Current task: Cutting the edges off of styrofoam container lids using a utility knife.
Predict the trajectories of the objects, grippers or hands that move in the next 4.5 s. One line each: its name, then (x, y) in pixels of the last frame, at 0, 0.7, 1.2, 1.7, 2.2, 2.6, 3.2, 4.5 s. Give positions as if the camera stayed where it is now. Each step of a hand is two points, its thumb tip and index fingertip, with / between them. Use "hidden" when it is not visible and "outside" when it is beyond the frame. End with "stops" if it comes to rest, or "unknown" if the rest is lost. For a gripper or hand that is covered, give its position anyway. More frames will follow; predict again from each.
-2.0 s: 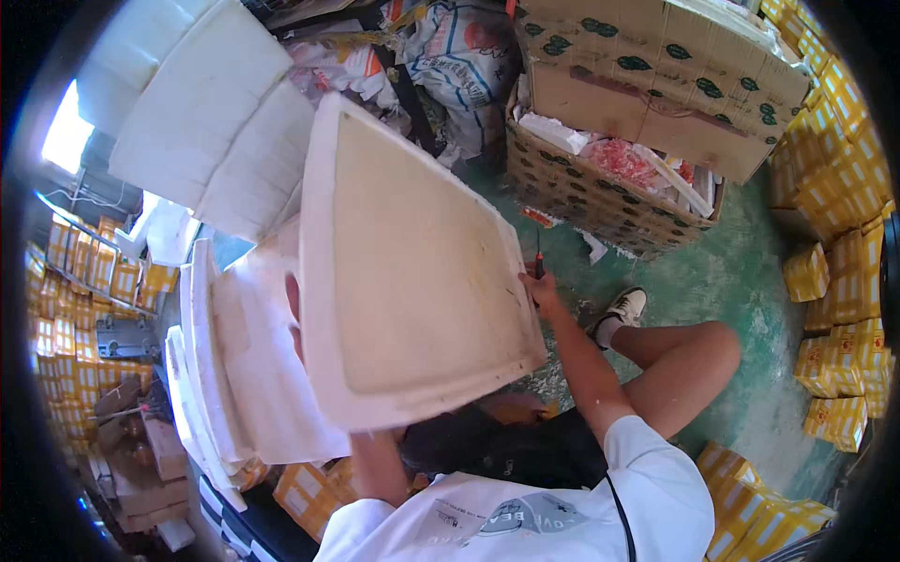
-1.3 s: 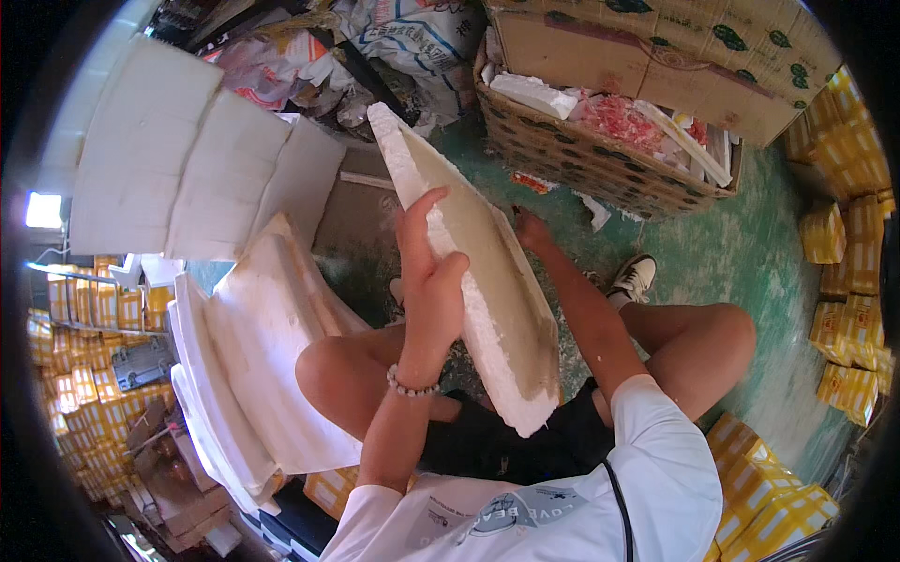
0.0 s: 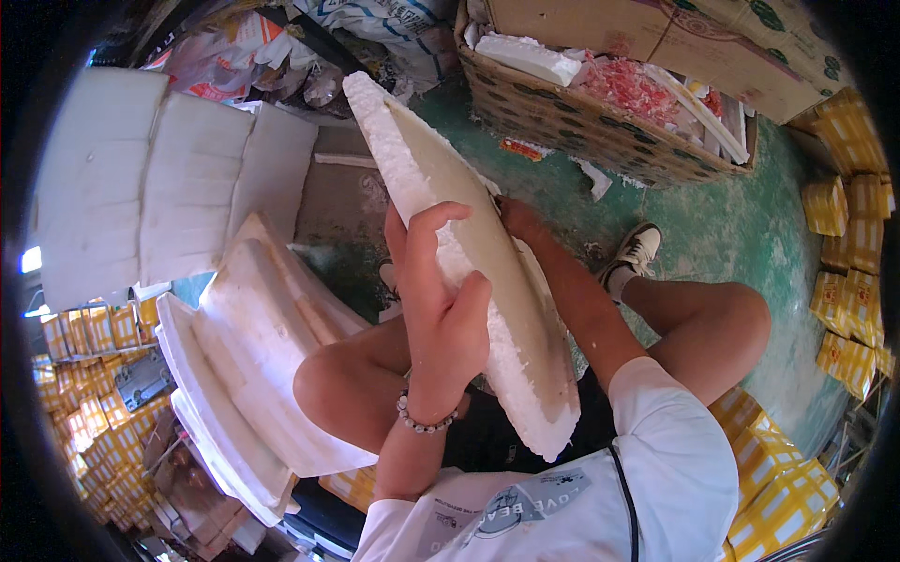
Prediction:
white styrofoam lid: (471, 260) (484, 279) (491, 288) (511, 304) (503, 305) (507, 303) (489, 223) (478, 237)
red and black utility knife: (498, 202) (502, 215) (527, 254) (532, 274) (532, 279) (529, 284) (546, 238) (534, 262)
left hand: (469, 278)/(467, 209) (458, 275)/(458, 213) (468, 258)/(469, 205) (485, 265)/(493, 212) (472, 272)/(479, 220) (485, 266)/(493, 218) (469, 160)/(444, 77) (450, 150)/(438, 83)
right hand: (496, 205)/(495, 195) (502, 212)/(498, 205) (530, 255)/(524, 246) (534, 284)/(533, 273) (538, 290)/(536, 286) (536, 296)/(538, 292) (547, 239)/(546, 238) (531, 268)/(537, 272)

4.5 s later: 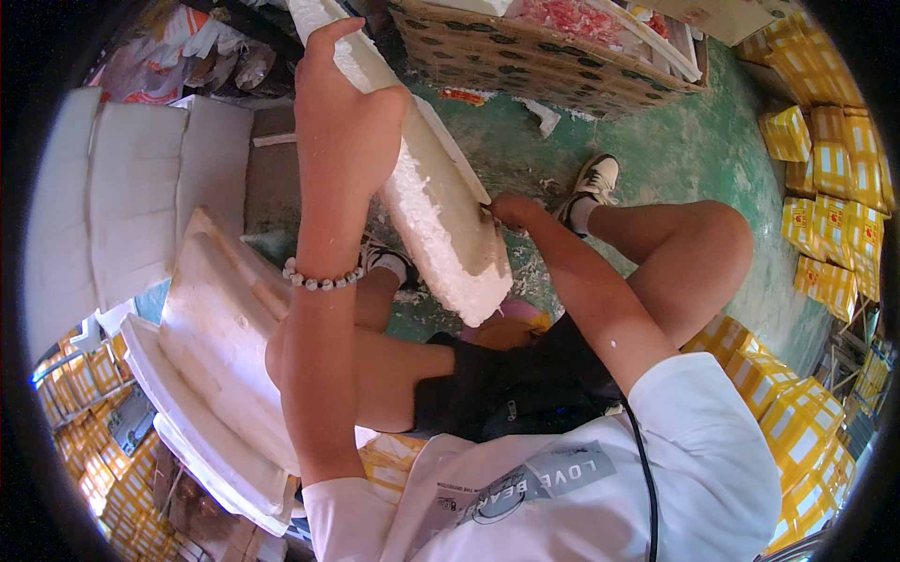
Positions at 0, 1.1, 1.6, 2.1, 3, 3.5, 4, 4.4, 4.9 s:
white styrofoam lid: (419, 169) (403, 174) (407, 170) (402, 171) (398, 174) (416, 172) (404, 169) (400, 172) (422, 178)
red and black utility knife: (488, 209) (494, 227) (506, 240) (506, 241) (494, 241) (496, 245) (498, 250) (493, 237) (493, 240)
left hand: (377, 84)/(359, 21) (364, 96)/(342, 35) (363, 93)/(337, 34) (353, 101)/(333, 38) (333, 103)/(319, 36) (366, 96)/(359, 22) (349, 100)/(346, 27) (345, 104)/(339, 30) (385, 90)/(372, 15)
right hand: (486, 216)/(493, 219) (498, 232)/(490, 227) (512, 245)/(516, 245) (514, 241)/(516, 248) (492, 249)/(499, 242) (480, 251)/(492, 241) (498, 254)/(505, 252) (486, 242)/(491, 240) (477, 235)/(483, 236)

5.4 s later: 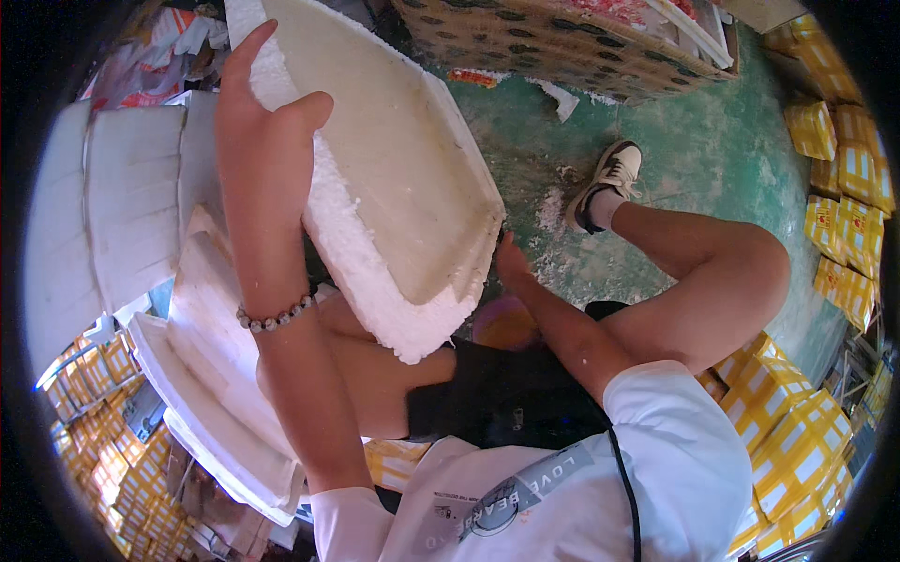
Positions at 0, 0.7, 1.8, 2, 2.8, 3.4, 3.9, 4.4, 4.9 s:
white styrofoam lid: (382, 169) (273, 264) (286, 309) hidden hidden (204, 288) (383, 187) (389, 231) (395, 214)
red and black utility knife: (502, 232) (509, 230) (462, 110) (460, 93) hidden hidden (483, 172) (499, 218) (450, 149)
styrofoam strip with hooked end: hidden hidden (458, 136) (494, 113) hidden hidden hidden hidden hidden
left hand: (310, 93)/(281, 25) (138, 312)/(105, 226) unknown
right hand: (497, 244)/(507, 239) (511, 234)/(517, 223) (447, 129)/(421, 127) (485, 78)/(465, 90) unknown

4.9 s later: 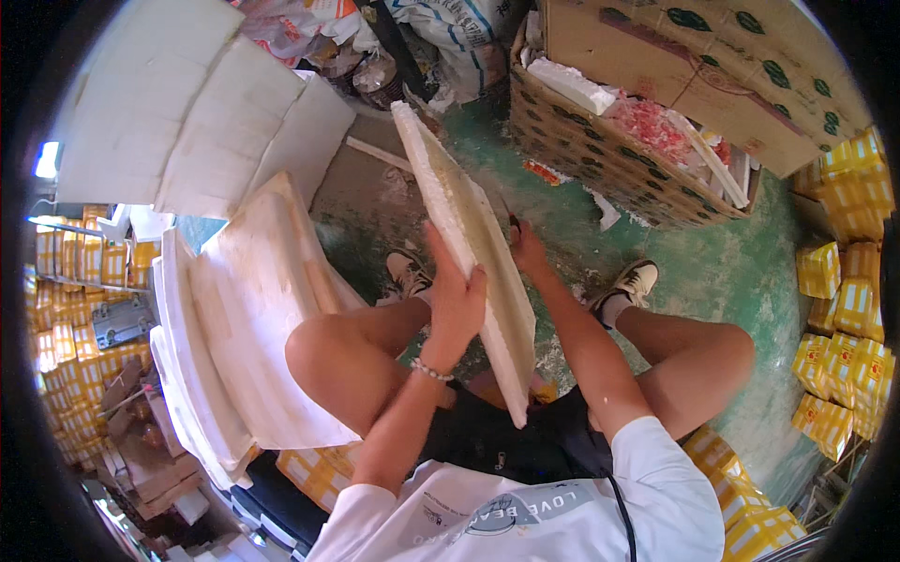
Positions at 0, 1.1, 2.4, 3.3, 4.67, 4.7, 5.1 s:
white styrofoam lid: (471, 253) (465, 221) (479, 251) (485, 217) stops
red and black utility knife: (513, 225) (478, 198) (512, 291) (522, 277) (522, 308) stops
left hand: (476, 264)/(428, 220) (492, 269)/(449, 219) (484, 259)/(449, 206) (504, 262)/(472, 215) (488, 256)/(466, 210) stops
right hand: (513, 224)/(511, 218) (476, 193)/(470, 190) (515, 289)/(509, 282) (525, 275)/(520, 269) (514, 320)/(514, 309) (513, 319)/(512, 309) (520, 313)/(515, 309)

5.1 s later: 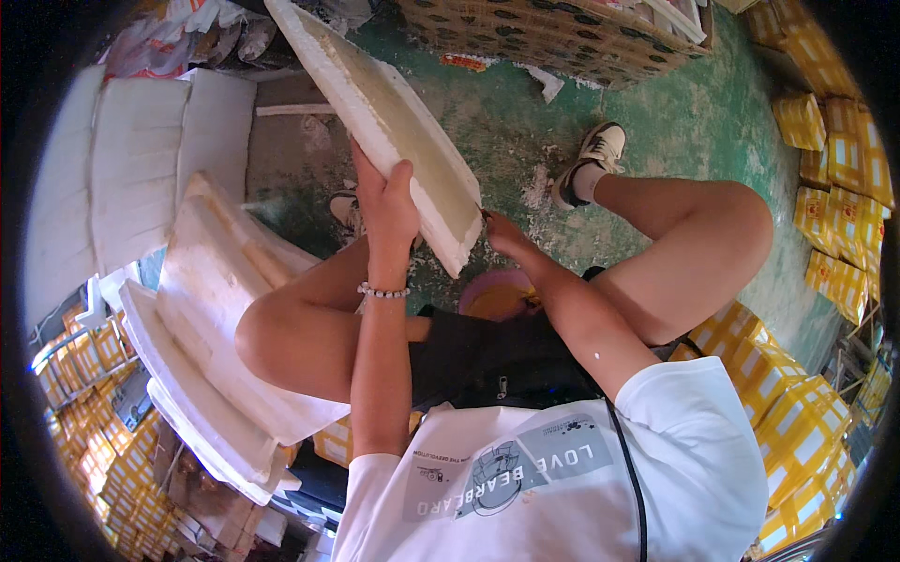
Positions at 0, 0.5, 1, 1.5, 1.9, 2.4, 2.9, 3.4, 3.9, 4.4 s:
white styrofoam lid: (391, 126) (383, 138) (330, 179) (210, 207) (249, 235) (240, 227) (236, 189) (223, 120) (212, 131) (222, 114)
red and black utility knife: (485, 215) (480, 224) (480, 218) (542, 147) (406, 41) outside hidden hidden hidden hidden
long styrofoam strip: hidden hidden hidden hidden (423, 95) (492, 42) hidden hidden hidden hidden
left hand: (402, 162)/(367, 125) (392, 167)/(366, 132) (275, 215)/(248, 178) (188, 383)/(149, 349) (272, 437)/(224, 400) (272, 436)/(226, 399) (264, 392)/(223, 349) (289, 347)/(243, 323) (293, 354)/(244, 326) (296, 350)/(243, 319)
right hand: (485, 215)/(479, 212) (479, 234)/(478, 215) (485, 230)/(487, 206) (523, 147)/(530, 145) (379, 79)/(403, 46) (485, 7)/(478, 14) unknown

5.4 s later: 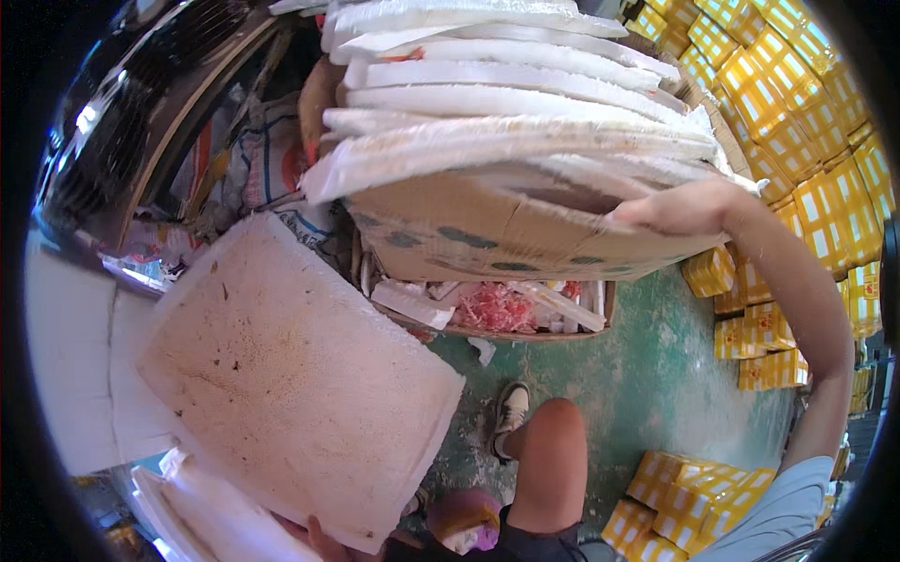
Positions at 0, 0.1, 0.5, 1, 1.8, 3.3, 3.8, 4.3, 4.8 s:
white styrofoam lid: (295, 372) (317, 375) (367, 474) (409, 506) (388, 493) (322, 136) outside outside outside
red and black utility knife: hidden hidden hidden hidden hidden (735, 342) (758, 408) (718, 431) (710, 444)
left hand: (313, 516)/(275, 501) (314, 512)/(276, 489) outside/(339, 561) outside outside/(372, 561) outside/(191, 514) outside outside outside
right hand: (614, 216)/(616, 218) (631, 241)/(625, 245) (624, 251)/(623, 264) (548, 276)/(549, 274) (565, 281)/(567, 285) (731, 391)/(728, 377) (755, 436)/(752, 434) (706, 458)/(705, 446) (710, 442)/(705, 439)

